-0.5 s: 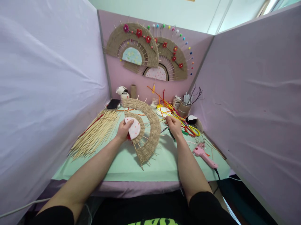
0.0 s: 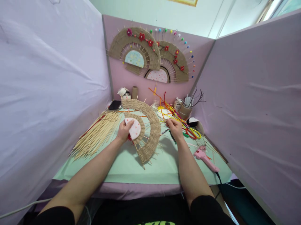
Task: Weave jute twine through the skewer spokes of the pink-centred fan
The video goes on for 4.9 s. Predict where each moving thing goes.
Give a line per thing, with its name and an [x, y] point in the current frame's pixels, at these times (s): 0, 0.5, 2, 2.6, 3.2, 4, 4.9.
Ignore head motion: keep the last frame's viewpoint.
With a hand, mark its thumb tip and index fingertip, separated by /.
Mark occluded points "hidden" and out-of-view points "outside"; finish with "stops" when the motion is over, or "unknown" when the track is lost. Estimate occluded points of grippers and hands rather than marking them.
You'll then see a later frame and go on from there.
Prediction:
pink-centred woven jute fan: [142, 128] [142, 128] [138, 121] [136, 118] [131, 112] [130, 111] [127, 109]
left hand: [134, 121]/[133, 122] [134, 120]/[133, 121] [138, 126]/[138, 127] [136, 124]/[137, 123] [132, 121]/[133, 120] [131, 120]/[132, 119] [128, 117]/[129, 115]
right hand: [168, 119]/[166, 124] [164, 121]/[159, 125] [171, 117]/[167, 121] [174, 116]/[164, 122] [166, 119]/[164, 120] [168, 117]/[164, 117] [169, 118]/[161, 120]

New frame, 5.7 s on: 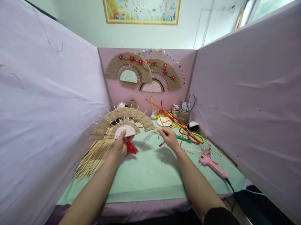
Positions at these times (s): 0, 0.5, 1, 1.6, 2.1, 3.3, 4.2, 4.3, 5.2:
pink-centred woven jute fan: [124, 124] [125, 124] [126, 126] [127, 126] [128, 126] [132, 127] [133, 131] [133, 132] [136, 136]
right hand: [160, 131]/[158, 133] [157, 133]/[155, 135] [158, 132]/[160, 135] [159, 132]/[160, 133] [160, 135]/[159, 136] [157, 136]/[155, 137] [161, 131]/[159, 131] [160, 132]/[159, 132] [156, 136]/[155, 137]

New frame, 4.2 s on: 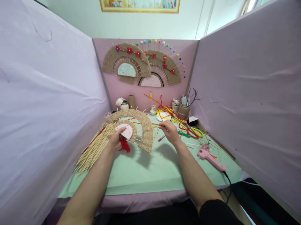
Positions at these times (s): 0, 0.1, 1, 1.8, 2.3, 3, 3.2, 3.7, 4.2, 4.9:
pink-centred woven jute fan: [132, 127] [132, 128] [135, 131] [136, 132] [136, 135] [136, 137] [137, 139] [139, 143] [140, 142] [138, 140]
jute twine strand: [157, 126] [157, 126] [154, 130] [155, 130] [165, 125] [154, 131] [156, 130] [161, 128] [159, 131] [158, 135]
left hand: [126, 128]/[126, 126] [126, 128]/[127, 126] [127, 130]/[129, 128] [128, 130]/[130, 129] [127, 131]/[130, 129] [128, 132]/[131, 130] [128, 133]/[131, 132] [131, 135]/[132, 135] [129, 133]/[132, 135] [129, 132]/[130, 134]
right hand: [160, 126]/[158, 126] [159, 127]/[158, 127] [155, 131]/[153, 132] [154, 133]/[155, 134] [174, 120]/[172, 123] [151, 139]/[148, 139] [156, 132]/[154, 134] [164, 129]/[169, 132] [158, 134]/[163, 134] [161, 137]/[165, 137]

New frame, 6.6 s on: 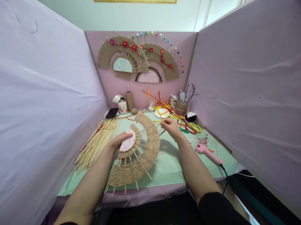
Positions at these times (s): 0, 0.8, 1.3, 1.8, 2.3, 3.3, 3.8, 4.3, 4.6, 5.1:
pink-centred woven jute fan: [139, 149] [143, 151] [144, 153] [146, 158] [146, 166] [147, 176] [147, 175] [148, 167] [147, 168] [148, 165]
jute twine strand: [159, 123] [161, 122] [160, 123] [160, 121] [160, 122] [161, 132] [160, 133] [163, 126] stops
left hand: [134, 135]/[132, 138] [138, 139]/[136, 140] [137, 140]/[137, 142] [139, 144]/[140, 148] [141, 152]/[142, 154] [146, 161]/[145, 163] [146, 160]/[145, 162] [145, 153]/[145, 155] stops
right hand: [160, 123]/[162, 125] [163, 117]/[163, 121] [158, 123]/[159, 125] [161, 120]/[161, 121] [161, 119]/[162, 121] [162, 130]/[161, 132] [161, 133]/[161, 135] [164, 124]/[162, 124] [164, 124]/[161, 125] [164, 120]/[160, 126]

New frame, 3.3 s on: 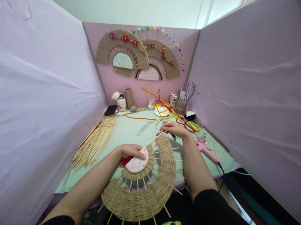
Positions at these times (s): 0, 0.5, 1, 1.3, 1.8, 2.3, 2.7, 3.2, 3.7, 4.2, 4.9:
pink-centred woven jute fan: [146, 174] [146, 173] [147, 165] [147, 165] [147, 162] [149, 161] [149, 157] [149, 154] [150, 152] [151, 153] [149, 155]
jute twine strand: [160, 131] [160, 131] [163, 124] [162, 124] [163, 122] [161, 124] [160, 124] [158, 121] [159, 122] [161, 122] [158, 123]
left hand: [145, 159]/[144, 161] [146, 158]/[144, 160] [145, 151]/[144, 153] [144, 151]/[144, 153] [144, 149]/[144, 151] [147, 147]/[145, 149] [147, 144]/[145, 146] [146, 140]/[146, 142] [146, 139]/[146, 140] [146, 140]/[145, 142] [143, 136]/[142, 136]
right hand: [162, 128]/[160, 131] [161, 131]/[161, 134] [164, 122]/[162, 123] [164, 123]/[161, 123] [164, 119]/[160, 124] [161, 124]/[161, 126] [160, 125]/[159, 126] [160, 123]/[157, 122] [160, 122]/[159, 122] [161, 124]/[160, 121] [158, 126]/[158, 126]

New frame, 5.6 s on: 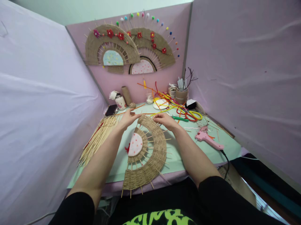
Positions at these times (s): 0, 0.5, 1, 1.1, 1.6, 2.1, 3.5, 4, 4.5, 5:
pink hot glue gun: [208, 139] [208, 139] [208, 139] [208, 139] [208, 139] [208, 139] [205, 136] [208, 120] [194, 115] [174, 123]
left hand: [142, 114]/[135, 109] [149, 113]/[145, 110] [147, 115]/[149, 115] [147, 115]/[148, 115] [147, 116]/[148, 116] [147, 116]/[148, 117] [148, 116]/[148, 118] [148, 117]/[148, 117] [150, 117]/[149, 118] [151, 117]/[150, 118]
right hand: [153, 120]/[153, 120] [153, 119]/[152, 119] [153, 119]/[153, 117] [153, 119]/[153, 118] [154, 120]/[153, 119] [153, 116]/[153, 119] [202, 139]/[208, 135] [206, 124]/[204, 122] [196, 116]/[190, 117] [177, 127]/[172, 128]

